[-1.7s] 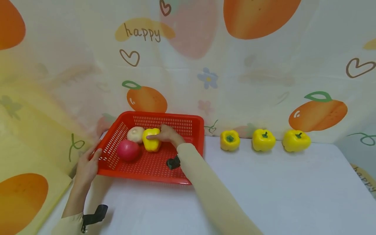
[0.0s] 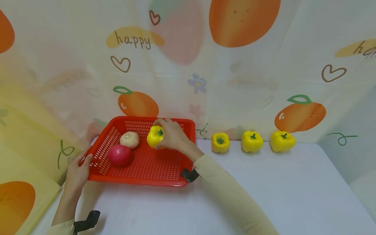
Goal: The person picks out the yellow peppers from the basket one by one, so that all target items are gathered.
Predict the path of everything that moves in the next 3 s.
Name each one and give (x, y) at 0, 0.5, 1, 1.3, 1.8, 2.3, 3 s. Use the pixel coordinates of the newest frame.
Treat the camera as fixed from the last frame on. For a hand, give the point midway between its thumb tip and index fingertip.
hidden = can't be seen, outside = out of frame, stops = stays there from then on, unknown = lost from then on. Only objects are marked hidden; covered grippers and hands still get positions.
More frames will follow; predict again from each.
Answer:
yellow bell pepper: (156, 137) (168, 133) (186, 126) (197, 126) (225, 127) (262, 126) (298, 128)
right hand: (151, 136) (163, 133) (180, 127) (192, 127) (220, 128) (256, 128) (293, 130)

